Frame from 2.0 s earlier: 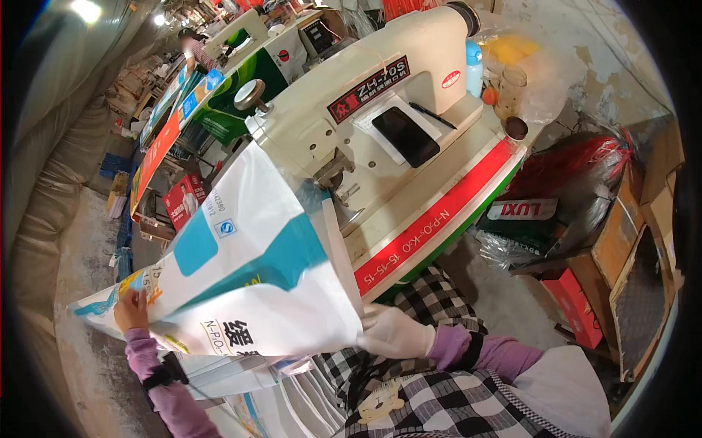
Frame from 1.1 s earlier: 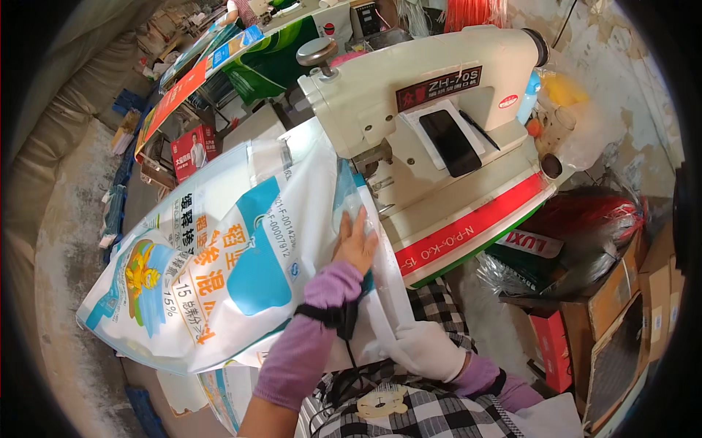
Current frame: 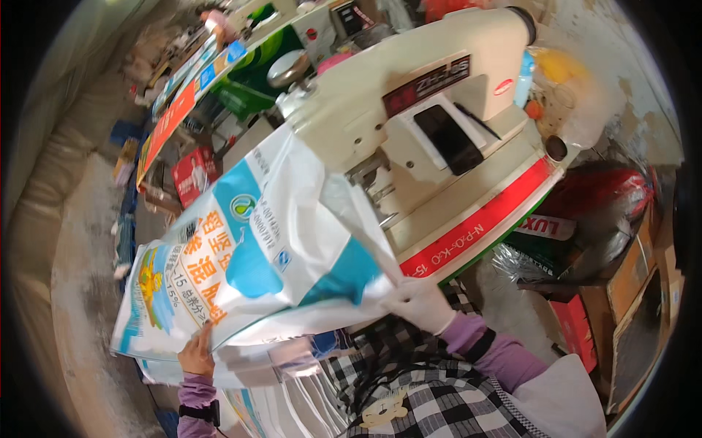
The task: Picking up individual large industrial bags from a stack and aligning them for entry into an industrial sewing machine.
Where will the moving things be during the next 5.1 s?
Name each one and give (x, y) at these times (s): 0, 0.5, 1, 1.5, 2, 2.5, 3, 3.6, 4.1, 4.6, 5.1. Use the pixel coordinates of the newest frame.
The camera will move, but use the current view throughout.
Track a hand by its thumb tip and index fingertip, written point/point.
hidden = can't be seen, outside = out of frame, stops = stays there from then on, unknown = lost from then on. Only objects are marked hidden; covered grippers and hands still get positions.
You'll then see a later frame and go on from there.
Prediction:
white and blue printed fertilizer bag: (247, 261) (199, 304) (177, 358) (132, 388) (141, 370) (170, 371) (162, 409) (245, 430) outside stops
white and blue printed fertilizer bag: (210, 233) (210, 233) (210, 233) (210, 233) (210, 233) (210, 233) (210, 233) (210, 233) (210, 233) (196, 287) (183, 296)
left hand: (208, 348)/(209, 323) (167, 379)/(169, 373) (251, 416)/(218, 419) (260, 353)/(239, 322) (272, 284)/(249, 269) (255, 403)/(231, 408) outside outside (286, 372)/(258, 361) (268, 280)/(267, 281) (227, 307)/(234, 309)
right hand: (383, 308)/(395, 307) (292, 410)/(289, 401) (274, 274)/(262, 254) (327, 311)/(301, 281) (328, 332)/(324, 333) (321, 323)/(307, 306) (250, 330)/(238, 326) (321, 362)/(322, 357) (318, 375)/(315, 373) (294, 267)/(292, 263) (304, 281)/(313, 279)

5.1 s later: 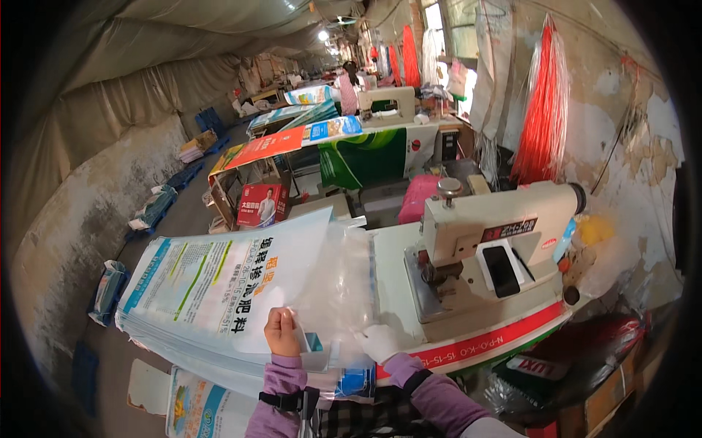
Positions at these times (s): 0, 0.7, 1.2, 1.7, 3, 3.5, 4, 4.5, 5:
white and blue printed fertilizer bag: (241, 283) (246, 289) (243, 295) (242, 303) (215, 337) (350, 306) (362, 304) (360, 287) (360, 292)
left hand: (290, 313)/(294, 318) (317, 351)/(307, 348) (303, 335)/(304, 346) (278, 391)/(270, 392) (130, 297)/(131, 294) (396, 268)/(406, 267) (399, 272)/(407, 271) (363, 384)/(366, 382) (386, 391)/(388, 383)
right hand: (357, 329)/(362, 332) (324, 344)/(320, 340) (319, 365)/(308, 350) (308, 386)/(309, 378) (286, 426)/(274, 415) (453, 393)/(452, 377) (451, 396)/(447, 381) (414, 338)/(411, 326) (404, 350)/(404, 334)

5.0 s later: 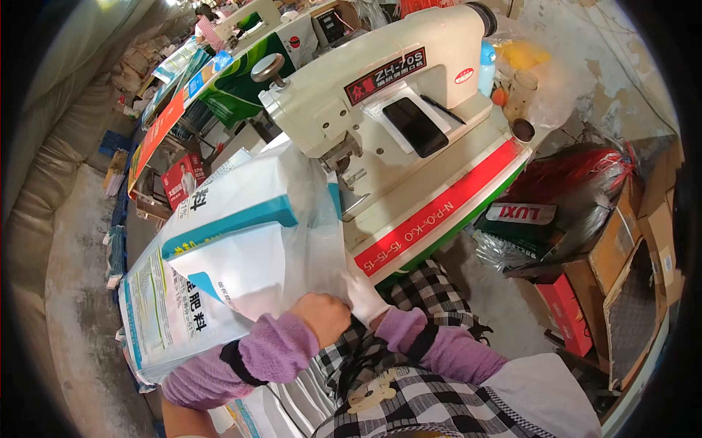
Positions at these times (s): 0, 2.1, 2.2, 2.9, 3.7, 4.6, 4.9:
white and blue printed fertilizer bag: (247, 235) (246, 229) (239, 226) (248, 226) (243, 251) (236, 283) (243, 270)
left hand: (336, 324)/(334, 314) (343, 304)/(339, 293) (324, 285)/(323, 273) (112, 270)/(113, 247) (297, 269)/(306, 231) (362, 238)/(353, 215) (277, 339)/(265, 312)
right hand: (335, 269)/(332, 249) (360, 259)/(363, 218) (363, 258)/(363, 218) (349, 251)/(351, 245) (353, 347)/(340, 335) (389, 320)/(387, 324) (405, 292)/(403, 294)

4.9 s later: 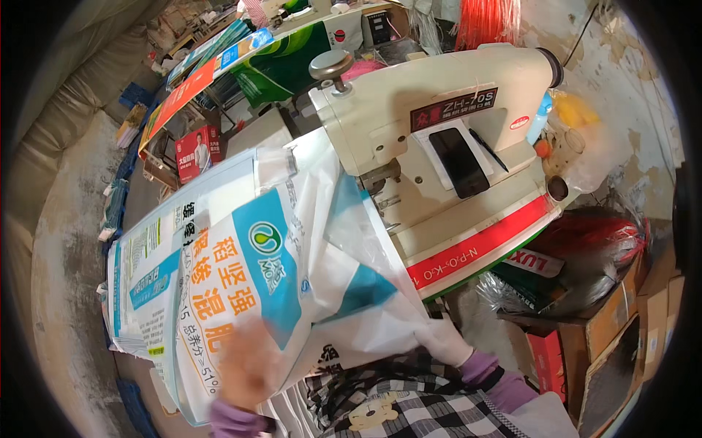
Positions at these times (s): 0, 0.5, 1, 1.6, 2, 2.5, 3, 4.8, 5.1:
white and blue printed fertilizer bag: (252, 283) (226, 227) (159, 330) (143, 385) outside (217, 413) (195, 418) stops
white and blue printed fertilizer bag: (154, 263) (154, 263) (154, 263) (154, 263) (154, 263) (154, 263) (154, 263) (153, 301) (157, 325)
left hand: (275, 357)/(269, 329) (151, 310)/(148, 317) (164, 398)/(171, 391) outside outside outside (290, 289)/(274, 282) (237, 348)/(233, 356) (236, 417)/(234, 426)
right hand: (415, 329)/(410, 329) (317, 290)/(332, 287) (223, 351)/(215, 340) (219, 308)/(210, 307) (266, 364)/(266, 358) (300, 349)/(297, 344) (325, 395)/(323, 392) (262, 347)/(264, 341) (270, 239)/(271, 226)

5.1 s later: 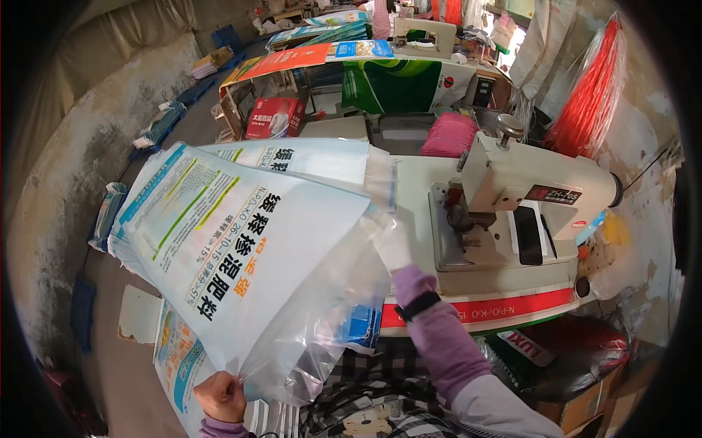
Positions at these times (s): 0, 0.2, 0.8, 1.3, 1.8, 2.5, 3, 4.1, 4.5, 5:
white and blue printed fertilizer bag: (236, 246) (238, 248) (214, 267) (304, 244) (348, 246) (342, 234) (336, 235) (372, 234) (343, 190) (346, 208)
left hand: (237, 379)/(231, 387) (233, 378)/(232, 375) (182, 383)/(177, 375) (360, 166)/(374, 166) (421, 214)/(435, 218) (444, 352)/(461, 335) (387, 369)/(372, 380) (401, 255)/(405, 248) (445, 325)/(437, 305) (416, 321)/(422, 308)
right hand: (357, 226)/(360, 216) (381, 229)/(402, 212) (314, 274)/(304, 268) (439, 323)/(434, 311) (458, 363)/(458, 346) (444, 349)/(446, 332) (414, 299)/(411, 284) (436, 330)/(453, 300) (435, 267)/(442, 249) (423, 332)/(445, 299)

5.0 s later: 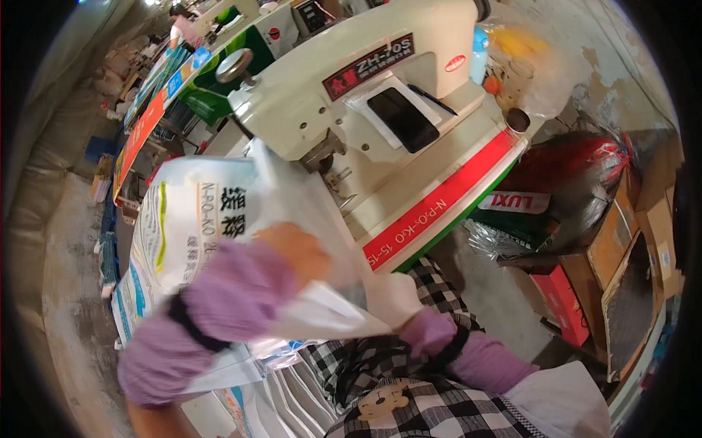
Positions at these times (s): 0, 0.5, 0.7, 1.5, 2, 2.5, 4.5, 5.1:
white and blue printed fertilizer bag: (236, 230) (254, 231) (231, 241) (219, 283) (225, 294) (238, 274) (274, 408) (273, 408)
left hand: (317, 306)/(319, 288) (142, 198)/(150, 175) (122, 226)/(124, 241) (289, 203)/(299, 193) (337, 206)/(327, 186) (263, 357)/(258, 333) outside outside
right hand: (367, 290)/(365, 245) (358, 247)/(366, 237) (332, 266)/(347, 255) (375, 332)/(384, 338) (369, 347)/(378, 350) (388, 294)/(396, 294) (303, 340)/(287, 337) (298, 356)/(300, 345)

